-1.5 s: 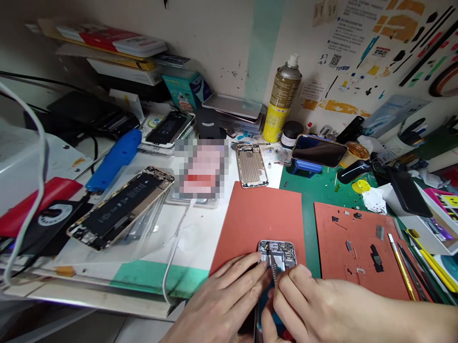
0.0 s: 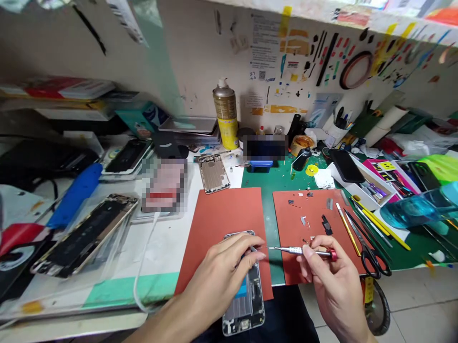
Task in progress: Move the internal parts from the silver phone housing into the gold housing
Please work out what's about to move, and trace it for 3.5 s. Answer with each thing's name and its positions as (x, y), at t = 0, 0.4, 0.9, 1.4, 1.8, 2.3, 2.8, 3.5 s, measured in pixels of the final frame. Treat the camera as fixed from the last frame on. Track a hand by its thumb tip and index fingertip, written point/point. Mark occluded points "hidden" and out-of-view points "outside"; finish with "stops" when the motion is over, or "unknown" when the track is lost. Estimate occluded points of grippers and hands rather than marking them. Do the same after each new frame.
silver screwdriver with red cap: (302, 251) (323, 258) (314, 266) (313, 266) (315, 269) (288, 252) (271, 237) (267, 243)
left hand: (260, 249)/(266, 248) (275, 217)/(275, 227) (288, 191)/(290, 195) (288, 193)/(291, 195) (282, 188)/(287, 189) unknown
right hand: (306, 250)/(311, 251) (324, 258)/(326, 262) (315, 265)/(315, 272) (314, 264)/(315, 272) (316, 267)/(318, 273) (292, 263)/(288, 266) (275, 245)/(272, 246) (269, 276)/(263, 271)

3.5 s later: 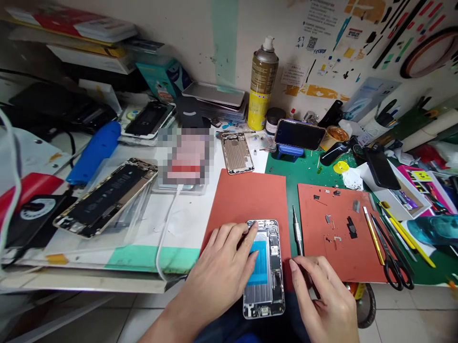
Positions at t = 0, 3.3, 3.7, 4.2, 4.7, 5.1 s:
gold screwdriver: hidden (430, 270) (287, 226) (275, 223) (271, 229) (263, 232)
left hand: (255, 250)/(260, 226) (253, 267)/(263, 261) (254, 269)/(261, 257) (255, 268)/(260, 256) (255, 270)/(258, 262) (256, 270)/(255, 267)
right hand: (296, 269)/(288, 263) (387, 261)/(422, 225) (293, 227)/(287, 209) (285, 224)/(276, 207) (282, 226)/(271, 219) (275, 230)/(268, 231)

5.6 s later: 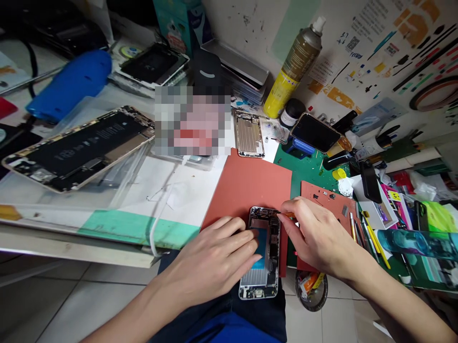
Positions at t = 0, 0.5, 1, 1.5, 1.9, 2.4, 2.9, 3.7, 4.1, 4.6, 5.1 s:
gold screwdriver: (290, 214) (290, 215) (291, 214) (292, 215) (295, 215) (317, 221) (334, 270) (336, 267) (326, 281) (342, 287) (342, 290)
left hand: (259, 255)/(254, 253) (258, 255)/(257, 250) (258, 255)/(256, 250) (258, 255)/(257, 249) (258, 255)/(258, 247) (255, 229)/(267, 229) (268, 211)/(269, 220) (278, 211)/(269, 214) (335, 207)/(330, 214) (330, 204)/(329, 209) (346, 201)/(341, 205)
right hand: (284, 216)/(280, 218) (285, 217)/(280, 215) (284, 217)/(278, 213) (285, 217)/(280, 213) (286, 217)/(282, 212) (316, 221)/(322, 216) (334, 266)/(343, 262) (348, 265)/(354, 262) (346, 277)/(338, 274) (361, 284)/(354, 282) (360, 287)/(355, 286)

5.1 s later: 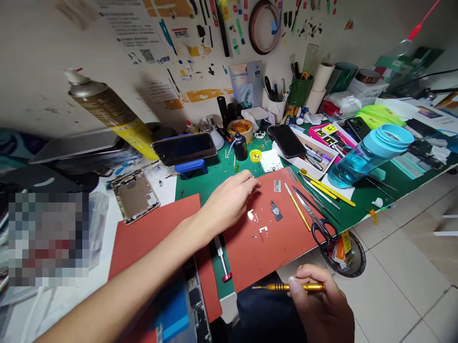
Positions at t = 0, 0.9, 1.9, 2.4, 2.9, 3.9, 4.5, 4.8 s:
silver screwdriver with red cap: (221, 256) (221, 256) (221, 256) (221, 256) (221, 256) (219, 254) (206, 262) (183, 284)
gold screwdriver: (292, 287) (255, 280) (361, 208) (399, 170) (395, 184) stops
left hand: (250, 190)/(254, 195) outside/(169, 323) unknown
right hand: (293, 278)/(295, 277) (242, 295)/(247, 289) (377, 221)/(371, 223) (399, 171)/(412, 166) (361, 197)/(365, 195) (220, 273)/(231, 280) (209, 269)/(210, 268) (195, 272)/(166, 276)

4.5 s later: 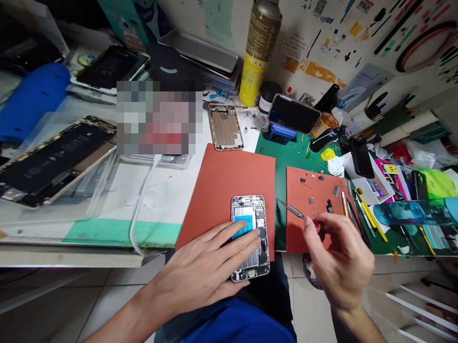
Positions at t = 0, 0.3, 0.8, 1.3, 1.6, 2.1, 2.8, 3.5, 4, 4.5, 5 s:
silver screwdriver with red cap: (301, 215) (302, 222) (297, 225) (291, 228) (290, 227) (290, 230) (280, 230) (282, 229) (283, 229) (286, 233) (304, 229)
left hand: (250, 280)/(260, 242) (251, 279)/(257, 241) (249, 279)/(254, 241) (250, 278)/(253, 239) (250, 280)/(254, 240) (250, 280)/(253, 239) (246, 280)/(249, 241) (251, 276)/(251, 241) (251, 276)/(251, 241) (251, 275)/(250, 242) (248, 294)/(252, 238)
right hand: (309, 222)/(311, 222) (314, 219)/(316, 211) (291, 227)/(303, 205) (286, 230)/(294, 210) (285, 230)/(291, 212) (283, 227)/(287, 216) (278, 235)/(273, 242) (282, 236)/(276, 235) (283, 237)/(278, 233) (284, 238)/(277, 234) (297, 231)/(309, 222)

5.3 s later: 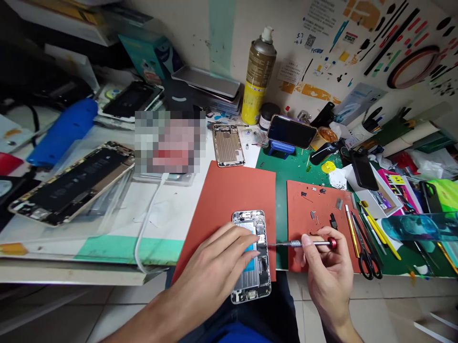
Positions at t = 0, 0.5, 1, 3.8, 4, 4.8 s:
silver phone housing with blue tape: (250, 255) (250, 255) (250, 255) (250, 255) (250, 255) (243, 276)
silver screwdriver with red cap: (302, 244) (330, 258) (330, 277) (285, 226) stops
left hand: (253, 251)/(262, 243) (302, 229)/(302, 235) (341, 205)/(335, 211) unknown
right hand: (308, 237)/(318, 234) (340, 255)/(347, 255) (344, 272)/(342, 270) (338, 245)/(333, 243) (290, 287)/(284, 277) (273, 307)/(260, 300)

